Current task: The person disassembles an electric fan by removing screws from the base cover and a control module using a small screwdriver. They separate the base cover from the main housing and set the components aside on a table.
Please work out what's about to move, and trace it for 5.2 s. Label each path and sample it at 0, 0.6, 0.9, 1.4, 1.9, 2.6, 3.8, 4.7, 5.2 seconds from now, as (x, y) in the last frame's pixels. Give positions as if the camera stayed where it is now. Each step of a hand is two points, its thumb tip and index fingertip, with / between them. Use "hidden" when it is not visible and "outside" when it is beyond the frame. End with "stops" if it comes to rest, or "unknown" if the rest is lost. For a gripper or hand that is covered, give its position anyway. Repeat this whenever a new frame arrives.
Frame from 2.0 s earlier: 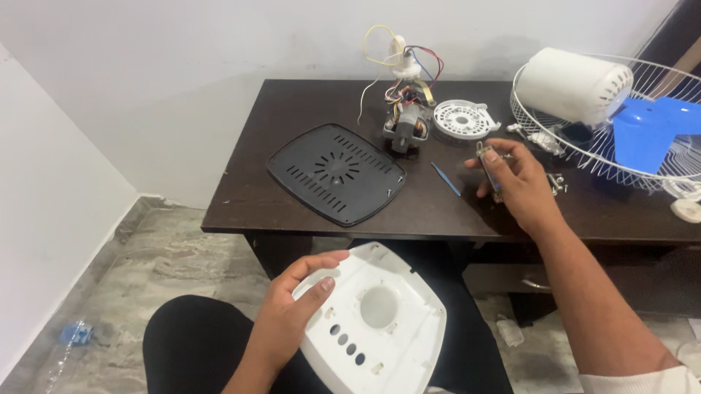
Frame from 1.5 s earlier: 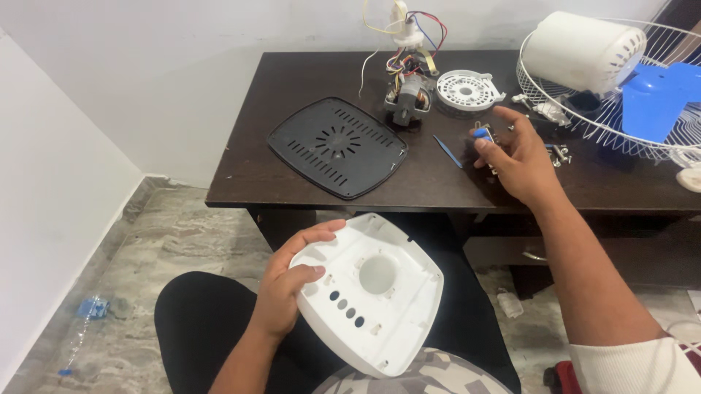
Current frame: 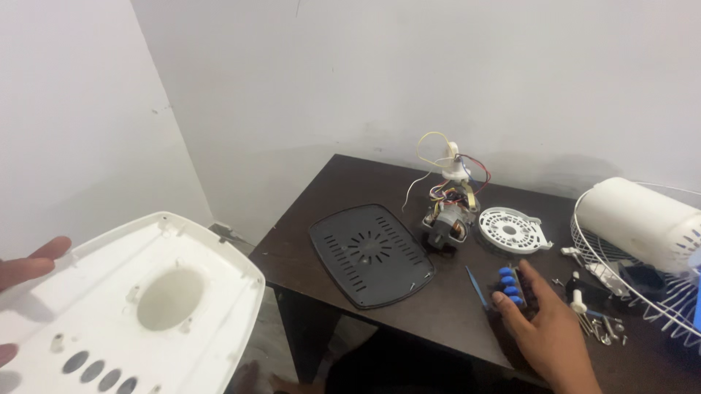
white plastic fan base housing: (131, 312) (226, 330) (270, 330) (360, 331) (347, 338) (341, 337) (358, 173) (371, 187) (365, 177)
switch module with blue buttons: (516, 288) (507, 294) (488, 294) (476, 284) (477, 270) (465, 263) (487, 276) stops
left hand: (57, 331)/(86, 272) (171, 288)/(231, 224) (191, 267)/(255, 209) (278, 275)/(329, 230) (276, 316)/(311, 278) (260, 332)/(291, 297) (328, 180)/(352, 165) (340, 153)/(351, 123) (353, 277)/(343, 229)
right hand: (498, 300)/(526, 266) (490, 309)/(498, 270) (481, 308)/(489, 277) (479, 318)/(489, 283) (490, 300)/(505, 278) (491, 292)/(498, 283) (510, 301)/(519, 298) (499, 304)/(515, 288) (505, 302)/(530, 283)

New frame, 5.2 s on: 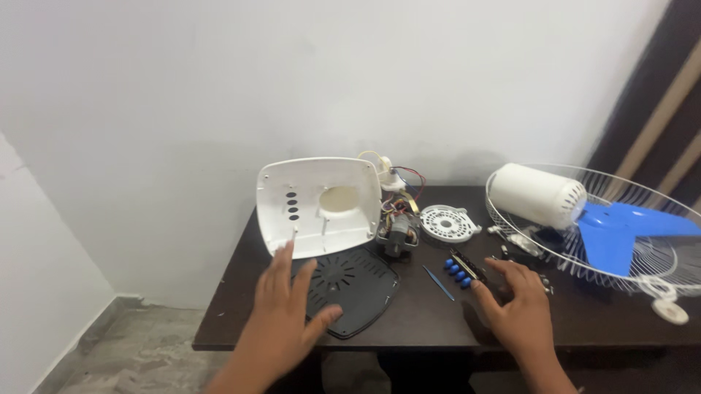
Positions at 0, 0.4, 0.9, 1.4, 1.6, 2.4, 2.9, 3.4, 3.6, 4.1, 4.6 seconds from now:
fan motor with wires: (398, 229) (398, 229) (398, 229) (398, 229) (398, 229) (398, 229) (403, 227) (420, 220) (423, 221) (431, 300) outside
left hand: (334, 311)/(307, 262) (359, 318)/(332, 267) (360, 325)/(329, 268) (351, 320)/(326, 277) (336, 310)/(322, 271) (345, 306)/(321, 273) (348, 304)/(321, 275) (347, 303)/(321, 274) (346, 304)/(320, 274) (330, 306)/(320, 277) outside
right hand: (474, 286)/(488, 262) (475, 289)/(484, 268) (468, 291)/(478, 263) (476, 290)/(505, 243) (481, 290)/(510, 245) (370, 235)/(426, 202) (381, 239)/(428, 214) (408, 224)/(439, 209) (409, 225)/(443, 206) (408, 326)/(477, 294) outside

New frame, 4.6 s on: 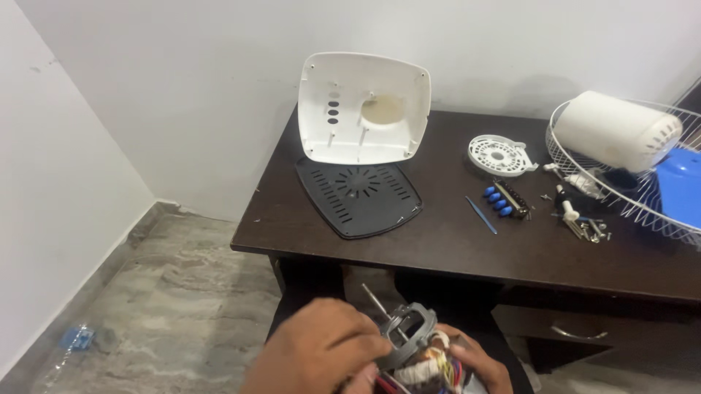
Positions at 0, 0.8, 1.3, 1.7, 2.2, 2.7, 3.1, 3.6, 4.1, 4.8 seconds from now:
fan motor with wires: (418, 352) (440, 359) (482, 343) (476, 341) (484, 333) (492, 331) (459, 332) (445, 331) (454, 342) (456, 356)
left hand: (368, 372)/(372, 352) outside/(436, 363) outside outside outside outside/(352, 343) (428, 377)/(419, 330) (431, 375)/(409, 333) outside/(414, 321) outside/(415, 333)
right hand: (460, 386)/(456, 346) outside/(465, 339) (441, 386)/(521, 362) (439, 378)/(510, 351) (453, 367)/(521, 338) (510, 359)/(532, 323) (500, 343)/(478, 312) (480, 346)/(456, 316) (483, 374)/(454, 346) outside/(435, 346)

